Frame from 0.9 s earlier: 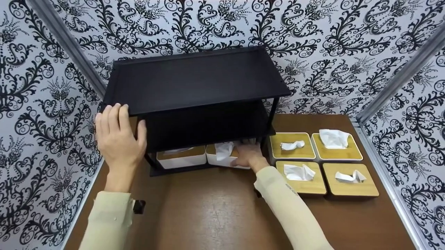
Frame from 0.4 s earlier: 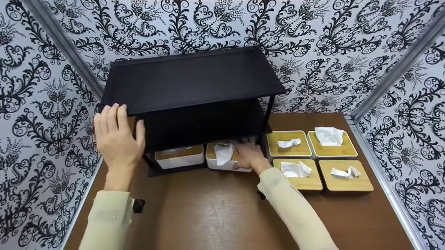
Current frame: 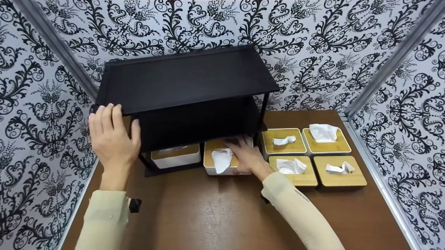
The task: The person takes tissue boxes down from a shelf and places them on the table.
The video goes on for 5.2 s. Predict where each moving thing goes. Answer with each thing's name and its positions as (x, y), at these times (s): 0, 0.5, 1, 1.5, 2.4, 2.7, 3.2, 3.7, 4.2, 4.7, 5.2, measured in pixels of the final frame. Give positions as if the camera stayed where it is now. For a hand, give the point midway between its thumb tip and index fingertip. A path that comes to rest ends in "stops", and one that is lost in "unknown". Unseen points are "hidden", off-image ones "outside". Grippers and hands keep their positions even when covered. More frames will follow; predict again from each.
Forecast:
white tissue box with wooden lid: (227, 157) (228, 164) (228, 177) (231, 181) (239, 177) (239, 176) (240, 176) stops
right hand: (229, 159) (231, 168) (230, 182) (234, 185) (242, 181) (242, 181) (243, 181) (228, 168) (198, 161) (192, 155) (189, 153)

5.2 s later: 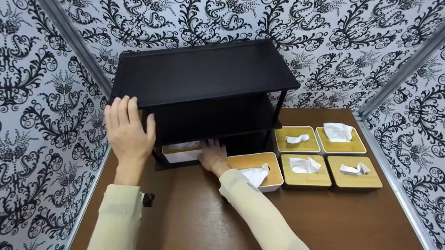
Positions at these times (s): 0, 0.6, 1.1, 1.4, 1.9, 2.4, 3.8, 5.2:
white tissue box with wooden lid: (186, 151) (187, 152) (186, 151) (185, 150) (182, 152) (182, 155) (189, 176) (194, 183)
right hand: (201, 149) (200, 147) (199, 151) (197, 151) (192, 155) (190, 157) (194, 181) (199, 187)

